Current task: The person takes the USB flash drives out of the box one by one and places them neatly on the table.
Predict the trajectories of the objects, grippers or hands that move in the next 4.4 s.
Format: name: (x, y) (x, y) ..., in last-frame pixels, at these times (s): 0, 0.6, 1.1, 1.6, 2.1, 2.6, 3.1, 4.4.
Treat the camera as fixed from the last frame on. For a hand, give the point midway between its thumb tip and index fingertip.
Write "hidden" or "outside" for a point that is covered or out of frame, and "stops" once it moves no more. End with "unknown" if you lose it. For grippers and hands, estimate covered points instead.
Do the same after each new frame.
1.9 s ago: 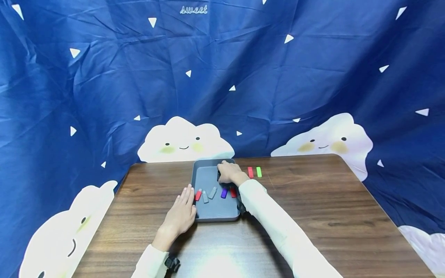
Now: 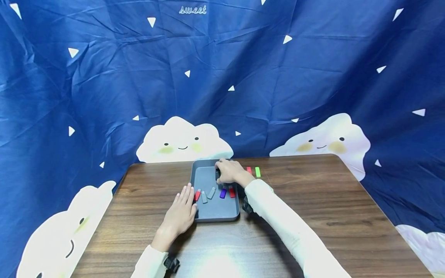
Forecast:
black USB flash drive: (218, 174) (218, 173) (220, 173) (223, 174) (226, 174) (230, 174) (236, 172) (252, 169)
right hand: (221, 175) (222, 174) (224, 173) (227, 174) (230, 174) (234, 174) (240, 172) (256, 169)

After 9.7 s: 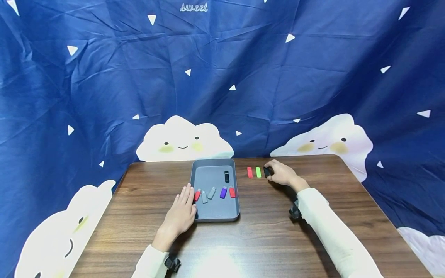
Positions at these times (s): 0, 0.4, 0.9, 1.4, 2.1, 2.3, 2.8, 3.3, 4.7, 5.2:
right hand: (271, 171) (271, 169) (269, 166) (263, 166) (248, 171) (244, 172) (239, 174) (234, 175) stops

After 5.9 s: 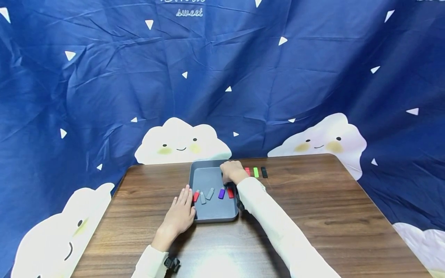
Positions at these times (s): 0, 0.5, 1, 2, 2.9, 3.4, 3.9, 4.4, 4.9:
black USB flash drive: (224, 177) (224, 176) (224, 174) (224, 173) (224, 171) (225, 171) (227, 170) (231, 170) (236, 170)
right hand: (231, 179) (231, 178) (230, 178) (230, 176) (228, 172) (229, 172) (231, 172) (235, 171) (239, 171)

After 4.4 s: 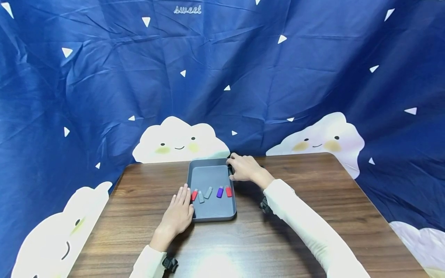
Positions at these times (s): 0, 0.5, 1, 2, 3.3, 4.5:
black USB flash drive: (230, 170) (235, 170) (240, 171) (249, 172) (261, 169) (269, 167)
right hand: (233, 170) (238, 170) (243, 171) (252, 171) (264, 170) (273, 167)

